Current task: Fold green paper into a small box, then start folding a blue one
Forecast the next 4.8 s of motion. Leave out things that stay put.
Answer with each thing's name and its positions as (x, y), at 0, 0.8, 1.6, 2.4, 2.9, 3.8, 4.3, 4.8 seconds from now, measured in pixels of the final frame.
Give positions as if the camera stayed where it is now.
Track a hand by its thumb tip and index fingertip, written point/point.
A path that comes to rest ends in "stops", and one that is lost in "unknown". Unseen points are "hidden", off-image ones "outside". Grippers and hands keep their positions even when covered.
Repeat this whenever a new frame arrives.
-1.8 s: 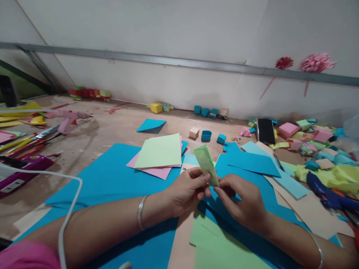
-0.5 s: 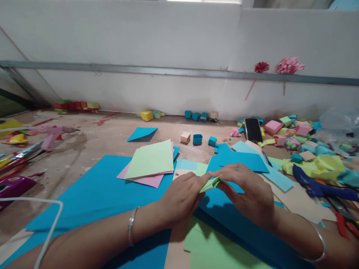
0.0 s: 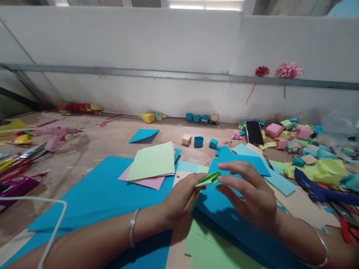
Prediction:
left hand: (202, 188)/(212, 180) (206, 186)/(213, 185) (204, 188)/(210, 194) (207, 190)/(216, 189) (205, 190)/(212, 177) (199, 184)/(208, 176) (199, 183)/(207, 178) (201, 187)/(209, 180)
right hand: (222, 185)/(220, 183) (224, 190)/(222, 196) (221, 183)/(221, 185) (226, 179)/(222, 177) (225, 178)/(218, 169) (221, 182)/(221, 176) (221, 189)/(216, 185) (221, 180)/(216, 185)

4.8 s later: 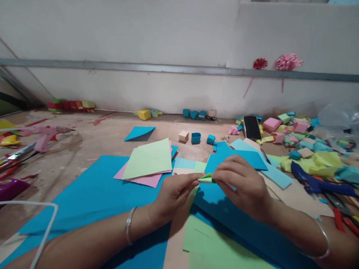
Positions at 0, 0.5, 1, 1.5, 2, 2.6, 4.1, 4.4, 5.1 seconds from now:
folded light green paper: (206, 179) (210, 181) (209, 187) (207, 184) (211, 180) (210, 191) (212, 189) stops
left hand: (197, 183)/(206, 176) (200, 189)/(208, 179) (203, 190)/(208, 183) (203, 186)/(208, 182) (201, 181)/(202, 186) (199, 195)/(204, 196) (207, 199)/(206, 200) (208, 218)/(211, 200) (209, 231)/(211, 201)
right hand: (218, 177)/(213, 182) (220, 178)/(219, 184) (219, 182)/(212, 186) (213, 185)/(208, 187) (223, 171)/(219, 176) (221, 177)/(223, 180) (229, 189)/(222, 187) (229, 188)/(217, 178) (241, 193)/(229, 185)

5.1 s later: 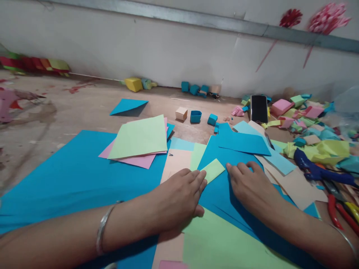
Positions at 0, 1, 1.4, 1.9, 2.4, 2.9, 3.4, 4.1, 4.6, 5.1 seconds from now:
folded light green paper: (210, 173) (206, 176) (211, 170) (208, 175) (208, 179) (208, 173) (202, 170) (202, 172) (204, 178) (206, 179)
left hand: (204, 213)/(208, 185) (200, 216)/(190, 211) (206, 212)/(193, 205) (195, 199)/(193, 201) (203, 172)/(205, 160) (200, 180)/(202, 161) (191, 168)/(199, 169) (200, 184)/(197, 162) (203, 196)/(201, 163) (204, 197)/(201, 165)
right hand: (240, 178)/(228, 169) (230, 186)/(220, 178) (208, 200)/(195, 185) (233, 170)/(219, 160) (225, 171)/(218, 170) (224, 176)/(216, 175) (222, 176)/(211, 173) (227, 182)/(218, 190) (221, 179)/(210, 167) (223, 184)/(216, 181)

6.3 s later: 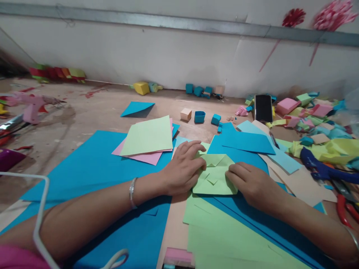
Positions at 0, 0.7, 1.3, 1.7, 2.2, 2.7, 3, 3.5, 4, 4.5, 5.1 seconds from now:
folded light green paper: (214, 174) (213, 175) (214, 174) (215, 172) (216, 167) (213, 167) (212, 168) (212, 169) (219, 174) (223, 183) (221, 180)
left hand: (199, 169)/(204, 171) (200, 169)/(203, 172) (205, 203)/(191, 182) (207, 191)/(206, 186) (202, 174)/(202, 165) (200, 177)/(196, 161) (192, 179)/(183, 170) (188, 179)/(178, 172) (197, 169)/(199, 172) (206, 179)/(209, 178) (214, 204)/(207, 198)
right hand: (234, 179)/(229, 182) (228, 180)/(232, 183) (242, 185)/(237, 187) (235, 186)/(229, 184) (232, 174)/(238, 178) (231, 178)/(241, 178) (235, 177)/(243, 178) (243, 178)/(247, 179) (253, 178)/(237, 182) (239, 171)/(227, 173) (234, 195)/(230, 200)

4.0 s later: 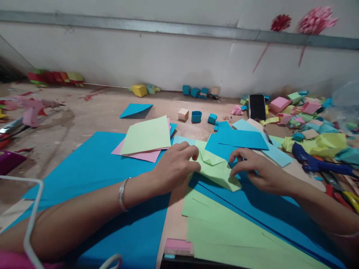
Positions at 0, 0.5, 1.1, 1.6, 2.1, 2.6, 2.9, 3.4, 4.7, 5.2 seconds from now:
folded light green paper: (215, 169) (219, 177) (217, 174) (213, 170) (210, 164) (214, 164) (210, 162) (210, 161) (207, 161) (207, 161)
left hand: (194, 165)/(196, 168) (202, 173)/(206, 173) (210, 196)/(204, 191) (207, 177)/(199, 182) (199, 169)/(193, 168) (209, 193)/(213, 177) (210, 198)/(212, 173) (207, 199)/(211, 173) (198, 182)/(190, 184) (188, 176)/(179, 185)
right hand: (247, 171)/(232, 176) (234, 166)/(223, 168) (229, 188)/(225, 192) (225, 177)/(222, 172) (225, 170)/(225, 165) (225, 170)/(228, 170) (225, 169)/(227, 170) (223, 176)/(219, 176) (230, 181)/(231, 186) (230, 182)/(230, 186)

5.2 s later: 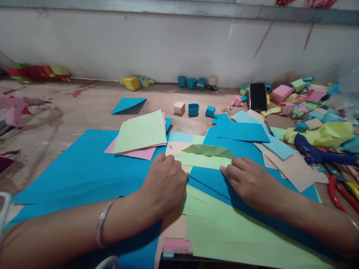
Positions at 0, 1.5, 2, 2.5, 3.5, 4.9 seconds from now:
folded light green paper: (205, 157) (210, 162) (210, 162) (211, 163) (215, 164) (210, 159)
left hand: (186, 173)/(177, 183) (202, 175)/(202, 174) (202, 174)/(208, 173) (200, 176)/(208, 171) (206, 171)/(208, 157) (202, 163)/(201, 156)
right hand: (229, 178)/(230, 181) (220, 186)/(216, 178) (218, 173)/(210, 171) (219, 166)/(213, 162) (225, 152)/(221, 138) (221, 172)/(221, 174)

